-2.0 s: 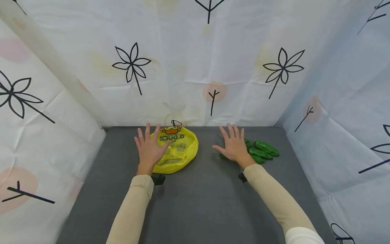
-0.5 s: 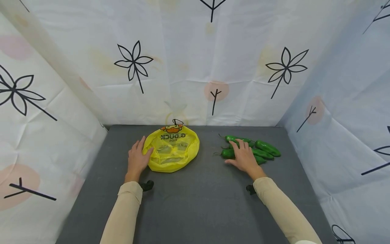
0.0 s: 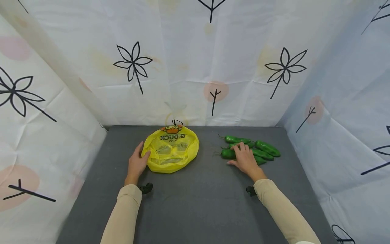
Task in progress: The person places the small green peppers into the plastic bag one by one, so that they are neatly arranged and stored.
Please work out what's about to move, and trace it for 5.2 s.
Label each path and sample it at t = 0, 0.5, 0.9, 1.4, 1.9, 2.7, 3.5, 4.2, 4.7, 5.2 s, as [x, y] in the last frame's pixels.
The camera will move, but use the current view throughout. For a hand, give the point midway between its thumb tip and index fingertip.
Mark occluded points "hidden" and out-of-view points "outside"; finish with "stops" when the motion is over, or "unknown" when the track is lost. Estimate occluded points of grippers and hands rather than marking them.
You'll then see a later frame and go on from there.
green pepper: [233, 155] [233, 154] [232, 154] [229, 153] [225, 147] [216, 139] [206, 131] [196, 134] [188, 135] [181, 135]
left hand: [143, 146] [143, 149] [142, 151] [142, 152] [143, 152] [143, 153] [144, 153] stops
right hand: [229, 156] [229, 155] [227, 155] [224, 153] [220, 147] [211, 140] [206, 131] [197, 133] [189, 134] [183, 134]

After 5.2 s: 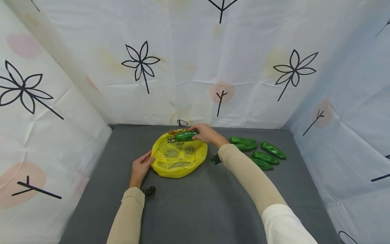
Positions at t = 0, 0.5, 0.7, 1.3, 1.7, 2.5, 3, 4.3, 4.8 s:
green pepper: [187, 136] [181, 137] [180, 138] stops
right hand: [189, 135] [183, 135] [182, 136] [181, 139] [180, 142] [178, 139] [176, 133] unknown

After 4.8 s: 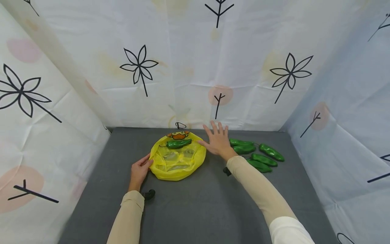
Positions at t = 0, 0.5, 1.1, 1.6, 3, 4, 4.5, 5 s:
green pepper: [244, 149] [244, 149] [244, 149] [244, 149] [242, 151] [233, 143] [228, 139] [221, 137]
right hand: [200, 133] [209, 137] [220, 142] [228, 144] [237, 151] [229, 144] [225, 139] [220, 137]

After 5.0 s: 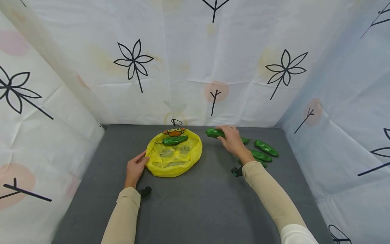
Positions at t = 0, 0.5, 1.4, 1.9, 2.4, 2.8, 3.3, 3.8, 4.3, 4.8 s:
green pepper: [218, 134] [209, 135] [194, 137] [187, 138] [180, 138] [175, 140] [173, 141] [172, 144] stops
right hand: [216, 133] [207, 134] [193, 137] [186, 138] [179, 138] [175, 139] [171, 140] [170, 144] [170, 144] [172, 140]

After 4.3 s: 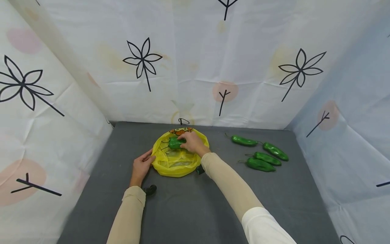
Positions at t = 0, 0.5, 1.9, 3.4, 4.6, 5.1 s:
right hand: [177, 143] [178, 140] [190, 130] [216, 132] [236, 136] [238, 138]

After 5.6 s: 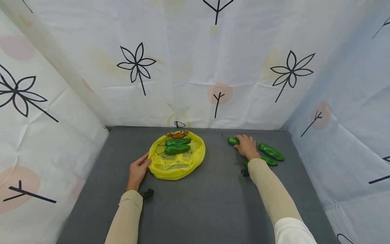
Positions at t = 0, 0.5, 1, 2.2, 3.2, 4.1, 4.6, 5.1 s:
green pepper: [240, 142] [239, 141] [237, 140] [220, 134] [200, 137] [185, 139] [178, 145] [174, 152]
right hand: [234, 141] [233, 139] [230, 138] [215, 134] [202, 134] [190, 137] [183, 144] [179, 148]

